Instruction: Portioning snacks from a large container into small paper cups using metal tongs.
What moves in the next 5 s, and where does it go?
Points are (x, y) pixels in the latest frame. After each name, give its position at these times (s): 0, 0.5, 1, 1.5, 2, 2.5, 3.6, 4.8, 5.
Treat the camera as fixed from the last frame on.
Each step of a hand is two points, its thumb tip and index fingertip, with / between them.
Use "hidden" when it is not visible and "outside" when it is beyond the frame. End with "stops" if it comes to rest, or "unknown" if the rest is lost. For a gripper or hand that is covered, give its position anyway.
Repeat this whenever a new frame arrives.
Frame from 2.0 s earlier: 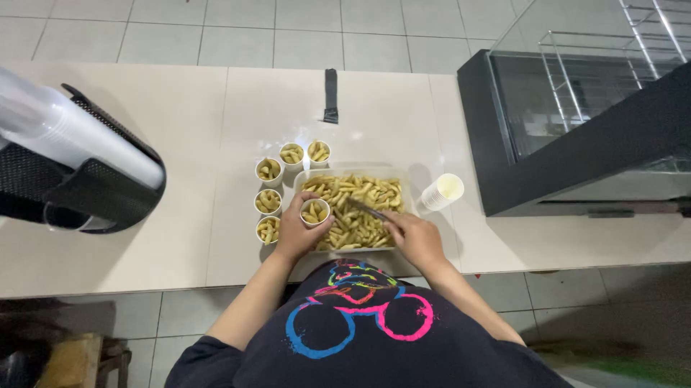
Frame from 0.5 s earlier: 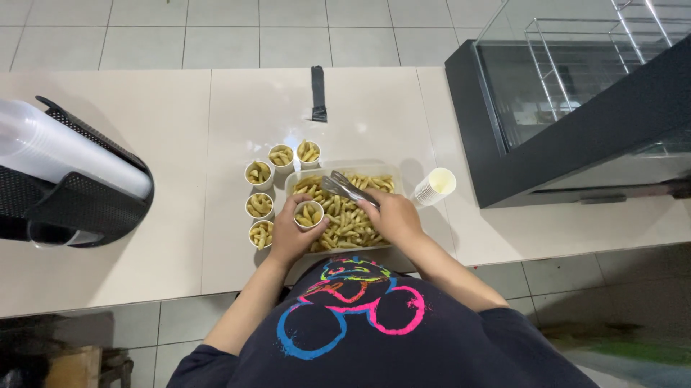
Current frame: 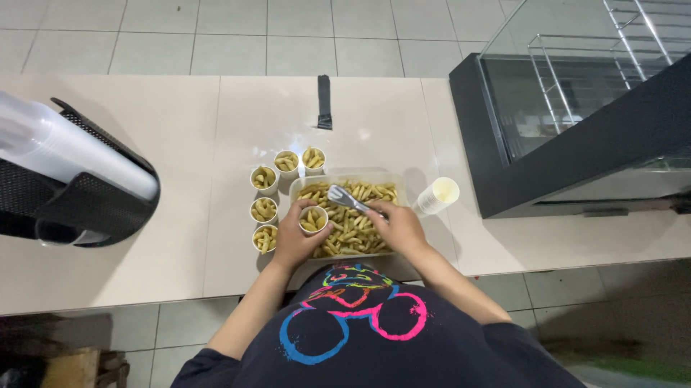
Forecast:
metal tongs: (354, 203) (348, 216) (367, 208) (366, 213) (360, 216) (367, 217) (345, 245) (395, 195) (394, 193)
left hand: (331, 226)/(314, 205) (332, 225)/(313, 201) (334, 225)/(316, 202) (340, 229)/(324, 193) (343, 230)/(330, 197) (338, 224)/(313, 201) (333, 222)/(313, 200) (328, 217)/(307, 195) (328, 219)/(308, 196)
right hand: (368, 213)/(371, 205) (366, 230)/(366, 217) (384, 223)/(384, 212) (381, 230)/(380, 217) (376, 233)/(374, 219) (383, 234)/(381, 221) (359, 252)/(354, 241) (403, 212)/(406, 201) (401, 208)/(404, 197)

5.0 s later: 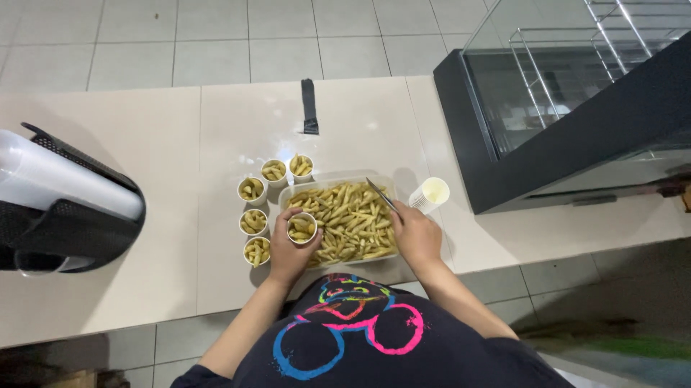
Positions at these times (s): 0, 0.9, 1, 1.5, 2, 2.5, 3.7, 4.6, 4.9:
metal tongs: (384, 198) (383, 245) (377, 246) (338, 239) (382, 208) (374, 226) (354, 238) (353, 222) (380, 214)
right hand: (393, 214)/(395, 202) (399, 251)/(395, 240) (390, 250)/(385, 239) (354, 248)/(349, 237) (394, 223)/(392, 213) (384, 236)/(383, 224) (369, 247)/(365, 233) (366, 236)/(361, 221) (392, 228)/(392, 218)

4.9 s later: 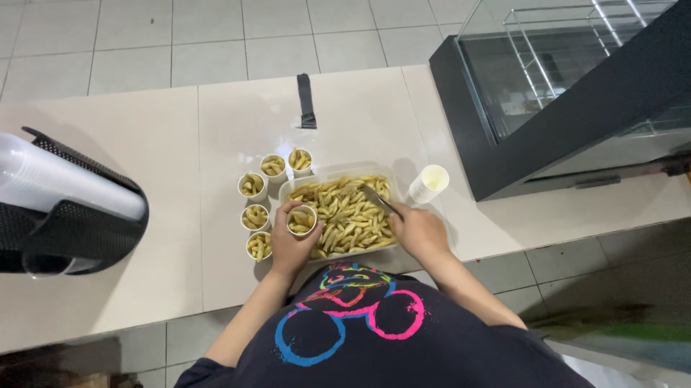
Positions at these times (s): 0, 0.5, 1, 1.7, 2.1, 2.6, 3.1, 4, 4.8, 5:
metal tongs: (380, 202) (375, 203) (363, 221) (368, 196) (342, 205) (360, 191) (361, 191) (343, 213) (369, 225) (385, 233)
right hand: (392, 215)/(392, 206) (386, 218)/(387, 208) (377, 227)/(372, 215) (379, 206)/(378, 196) (353, 213)/(353, 204) (376, 205)/(373, 192) (380, 205)/(375, 191) (362, 227)/(352, 209) (387, 231)/(383, 218) (401, 236)/(395, 227)

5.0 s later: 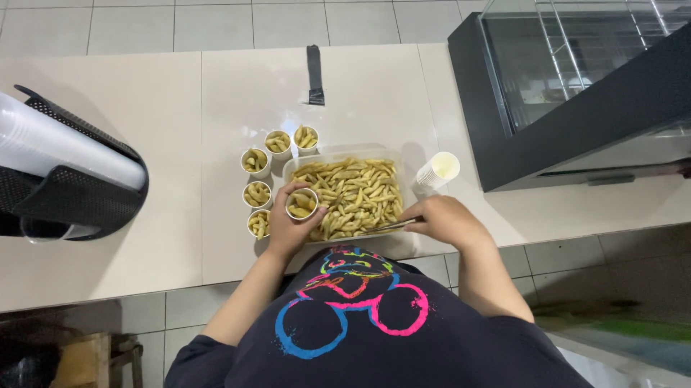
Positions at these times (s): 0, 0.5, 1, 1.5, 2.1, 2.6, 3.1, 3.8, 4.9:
metal tongs: (392, 225) (341, 226) (347, 210) (373, 189) (369, 196) (369, 187) (350, 194) (333, 213) (367, 191)
right hand: (408, 229)/(402, 220) (361, 230)/(344, 222) (364, 220)/(360, 209) (388, 201)/(388, 191) (381, 207)/(378, 194) (383, 204)/(379, 191) (368, 203)/(365, 195) (346, 224)/(341, 212) (377, 207)/(379, 196)

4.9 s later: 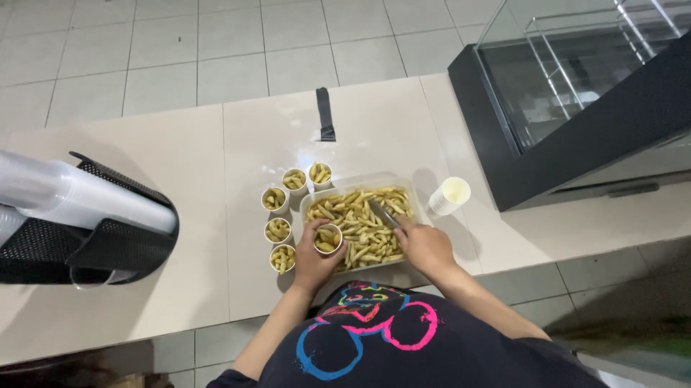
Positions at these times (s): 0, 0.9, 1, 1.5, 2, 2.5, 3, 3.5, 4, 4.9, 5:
paper cup of snacks: (327, 238) (325, 235) (325, 235) (329, 235) (330, 234) (341, 233) (342, 229) (342, 230) (343, 229) (345, 232) (345, 234)
metal tongs: (385, 216) (376, 237) (384, 230) (370, 231) (400, 225) (396, 215) (396, 219) (390, 228) (381, 239) (386, 231) (383, 231)
left hand: (345, 242)/(327, 222) (343, 239)/(323, 220) (342, 238)/(323, 218) (347, 239)/(327, 219) (347, 238)/(328, 218) (355, 238)/(340, 218) (356, 236)/(340, 215) (356, 235)/(339, 214) (358, 240)/(343, 214) stops
right hand: (396, 231)/(398, 220) (390, 248)/(386, 235) (398, 246)/(393, 233) (388, 246)/(383, 229) (411, 241)/(408, 228) (405, 229)/(408, 214) (406, 232)/(409, 221) (413, 240)/(409, 226) (403, 249)/(397, 236) (404, 241)/(395, 228) (400, 242)/(392, 229)

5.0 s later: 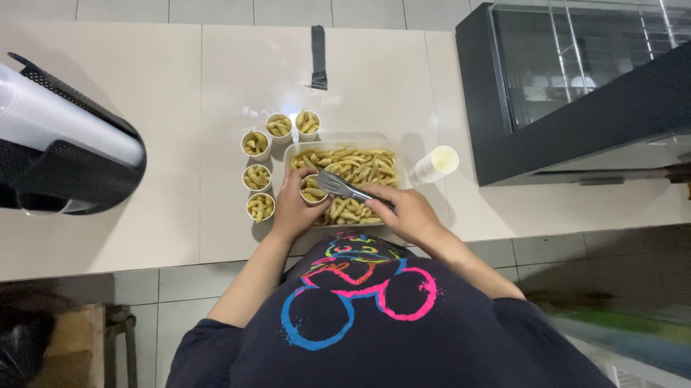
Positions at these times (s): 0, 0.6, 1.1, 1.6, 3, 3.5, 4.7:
metal tongs: (352, 191) (373, 179) (345, 210) (360, 181) (354, 171) (366, 163) (329, 195)
right hand: (368, 204)/(362, 190) (385, 195)/(389, 184) (361, 222)/(357, 209) (373, 196)/(377, 187) (367, 183)/(371, 175) (380, 180)/(382, 170) (347, 212)/(344, 191)

